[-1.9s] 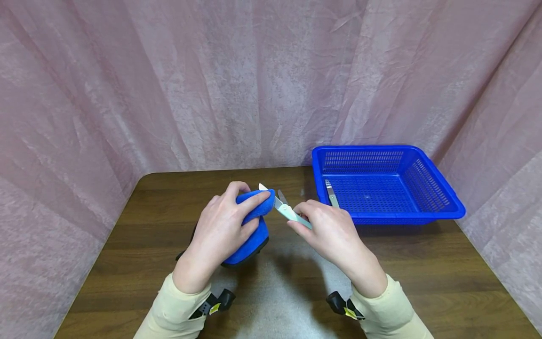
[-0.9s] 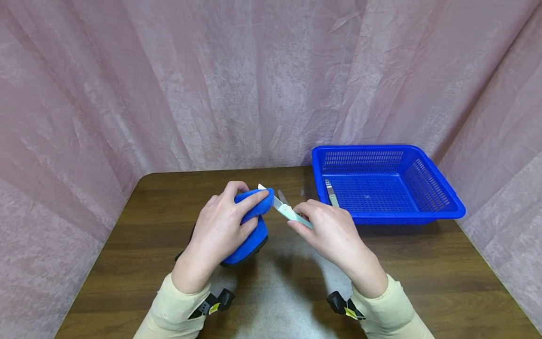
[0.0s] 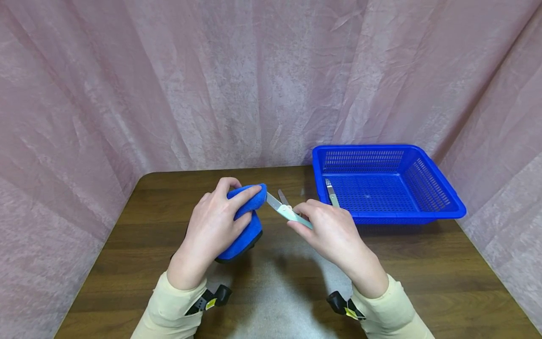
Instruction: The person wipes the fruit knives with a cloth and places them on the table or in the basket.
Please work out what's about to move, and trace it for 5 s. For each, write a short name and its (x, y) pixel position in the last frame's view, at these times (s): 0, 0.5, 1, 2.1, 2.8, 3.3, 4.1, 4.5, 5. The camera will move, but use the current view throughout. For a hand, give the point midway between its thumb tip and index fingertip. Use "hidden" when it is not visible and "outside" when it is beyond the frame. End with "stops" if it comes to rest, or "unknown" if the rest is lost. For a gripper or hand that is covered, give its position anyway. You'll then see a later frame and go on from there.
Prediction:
blue cloth: (246, 225) (243, 222) (250, 228) (258, 236) (253, 232) (248, 228) (245, 224) stops
left hand: (252, 198) (246, 194) (258, 201) (268, 211) (262, 206) (256, 202) (250, 197) stops

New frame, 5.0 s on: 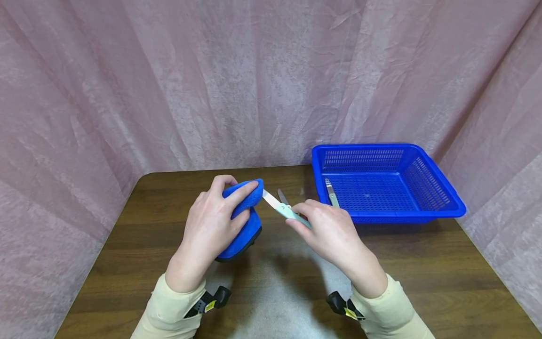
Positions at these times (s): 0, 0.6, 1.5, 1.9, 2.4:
blue cloth: (245, 223) (243, 221) (247, 223) (253, 226) (256, 229)
fruit knife with mint-green handle: (283, 208) (285, 206) (323, 195) (342, 187) (350, 180)
left hand: (249, 194) (246, 192) (252, 195) (259, 199) (263, 203)
right hand: (286, 219) (289, 221) (328, 209) (349, 199) (354, 192)

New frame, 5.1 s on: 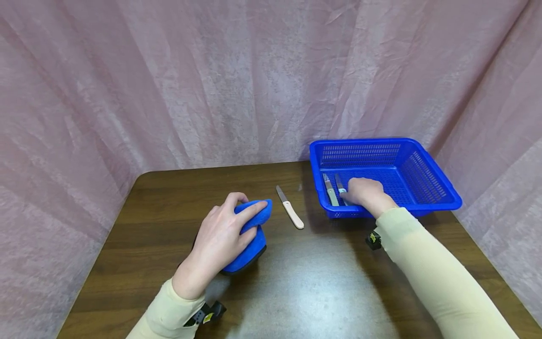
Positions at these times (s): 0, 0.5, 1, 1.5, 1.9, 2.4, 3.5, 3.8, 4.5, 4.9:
blue cloth: (251, 238) (251, 239) (250, 238) (258, 227) (256, 227) stops
left hand: (258, 214) (258, 214) (257, 213) (265, 202) (263, 202) stops
right hand: (344, 196) (332, 175) (313, 183) (293, 208) (286, 215) (283, 217) (288, 216) (288, 214) (291, 213) (291, 218)

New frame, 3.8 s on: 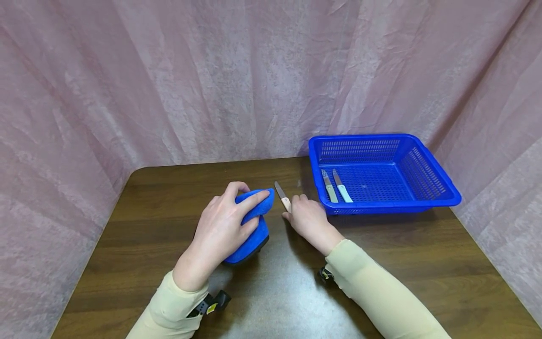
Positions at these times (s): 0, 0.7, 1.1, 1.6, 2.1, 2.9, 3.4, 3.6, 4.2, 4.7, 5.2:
blue cloth: (252, 229) (252, 229) (253, 228) (258, 219) (250, 218) (250, 217) (253, 221) (256, 222) stops
fruit knife with cream handle: (287, 203) (287, 204) (287, 208) (283, 201) (279, 192) (281, 190) (280, 194) (281, 195) stops
left hand: (260, 203) (260, 204) (261, 202) (264, 193) (255, 191) (254, 190) (260, 194) (262, 196) (264, 199) stops

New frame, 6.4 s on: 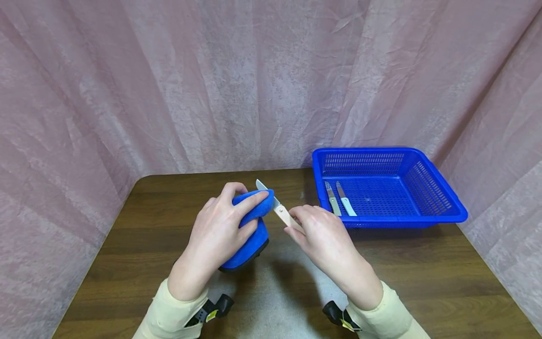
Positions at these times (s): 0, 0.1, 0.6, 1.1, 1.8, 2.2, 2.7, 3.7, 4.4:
blue cloth: (252, 232) (251, 231) (248, 228) (245, 227) (241, 224) (240, 223) (244, 226) (256, 239) (256, 242)
left hand: (258, 204) (257, 203) (253, 200) (249, 197) (245, 195) (243, 194) (249, 198) (265, 212) (266, 214)

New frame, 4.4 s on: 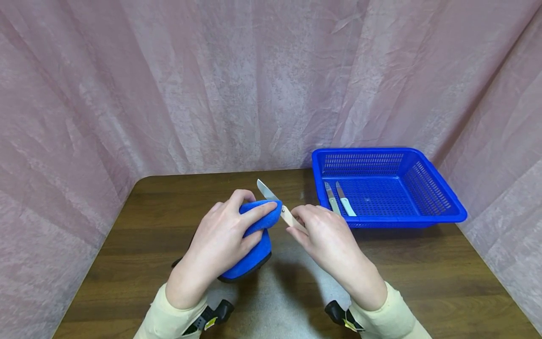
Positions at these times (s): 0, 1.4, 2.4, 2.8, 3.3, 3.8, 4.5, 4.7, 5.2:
blue cloth: (256, 242) (253, 239) (248, 234) (246, 232) (243, 230) (241, 228) stops
left hand: (265, 215) (262, 212) (255, 206) (252, 203) (248, 201) (246, 199) (244, 197) stops

